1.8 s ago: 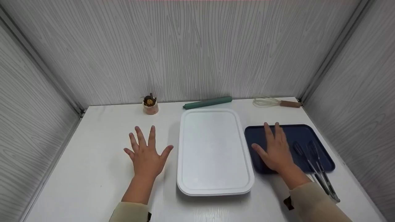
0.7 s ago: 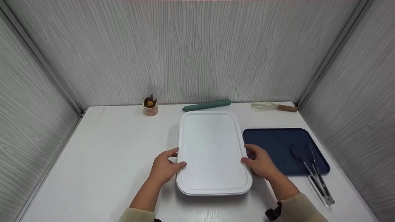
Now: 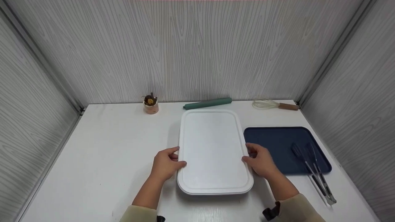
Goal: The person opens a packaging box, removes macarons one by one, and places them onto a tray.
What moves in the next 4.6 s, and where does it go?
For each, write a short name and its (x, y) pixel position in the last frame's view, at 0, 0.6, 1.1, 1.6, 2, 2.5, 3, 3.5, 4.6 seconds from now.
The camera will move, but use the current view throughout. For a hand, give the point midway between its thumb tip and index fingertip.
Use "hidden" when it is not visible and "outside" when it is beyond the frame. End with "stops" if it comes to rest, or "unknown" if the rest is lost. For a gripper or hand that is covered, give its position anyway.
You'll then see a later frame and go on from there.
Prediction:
white plastic box lid: (214, 150) (212, 149) (187, 148) (154, 149) (132, 155) (118, 164) (125, 161) stops
left hand: (180, 152) (176, 150) (150, 151) (114, 153) (91, 160) (78, 168) (87, 165) (92, 163) (93, 158)
right hand: (242, 148) (241, 145) (219, 145) (191, 148) (167, 155) (149, 167) (152, 165) (153, 164) (153, 160)

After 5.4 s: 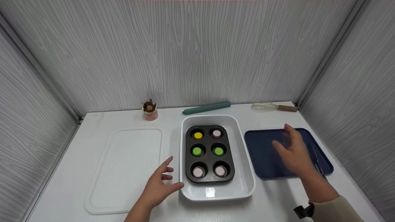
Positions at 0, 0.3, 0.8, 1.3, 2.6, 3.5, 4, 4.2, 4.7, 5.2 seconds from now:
metal tongs: (318, 166) (318, 166) (318, 166) (313, 170) (283, 143) (237, 145) (223, 156) (219, 159) (217, 164) (215, 168)
left hand: (175, 166) (183, 173) stops
right hand: (277, 130) (309, 138) (321, 154) (316, 166) (290, 149) (248, 152) (233, 162) (230, 163) (228, 168) (226, 171)

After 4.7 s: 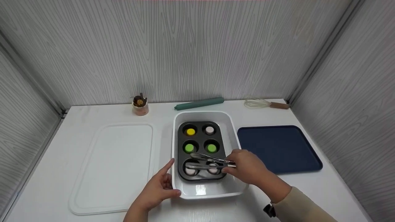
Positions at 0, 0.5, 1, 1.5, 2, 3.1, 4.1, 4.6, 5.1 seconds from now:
metal tongs: (213, 163) (210, 167) (208, 166) (207, 166) (207, 166) (214, 157) (257, 133) (265, 131) (264, 134)
pale pink macaron: (190, 170) (190, 170) (190, 170) (190, 170) (191, 168) (195, 159) (238, 129) (249, 126) (248, 129)
right hand: (221, 165) (220, 168) (219, 167) (217, 167) (217, 168) (223, 160) (265, 141) (271, 136) (268, 139)

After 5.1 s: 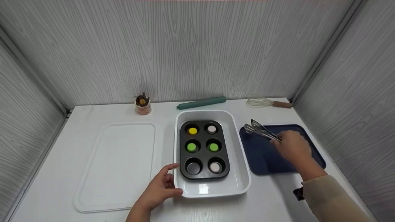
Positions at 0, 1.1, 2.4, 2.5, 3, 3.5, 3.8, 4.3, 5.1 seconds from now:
metal tongs: (266, 133) (263, 136) (264, 131) (264, 131) (251, 128) (236, 131) (227, 134) (216, 141) (207, 146)
right hand: (271, 138) (268, 142) (269, 139) (268, 138) (257, 133) (242, 137) (234, 139) (223, 146) (216, 150)

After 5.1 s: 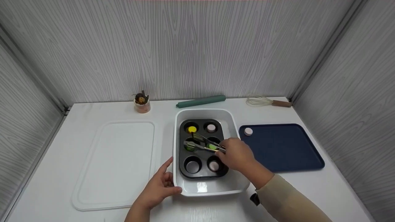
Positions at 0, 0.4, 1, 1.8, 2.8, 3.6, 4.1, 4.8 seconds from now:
metal tongs: (207, 144) (207, 146) (205, 146) (204, 146) (208, 143) (238, 121) (259, 119) (281, 122)
green macaron: (190, 146) (190, 146) (190, 146) (191, 145) (193, 142) (221, 118) (243, 114) (268, 118)
right hand: (216, 149) (215, 148) (215, 150) (213, 151) (217, 148) (244, 128) (266, 127) (288, 129)

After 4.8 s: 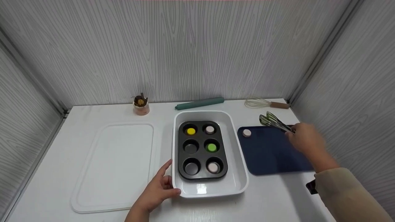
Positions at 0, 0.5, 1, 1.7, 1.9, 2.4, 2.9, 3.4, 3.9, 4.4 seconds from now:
metal tongs: (279, 124) (283, 128) (284, 132) (283, 134) (283, 134) (283, 132) (277, 128) (260, 122) (235, 119) (218, 127)
green macaron: (265, 120) (270, 124) (270, 128) (270, 131) stops
right hand: (285, 131) (290, 136) (291, 140) (289, 141) (290, 142) (290, 141) (283, 136) (267, 129) (241, 123) (224, 131)

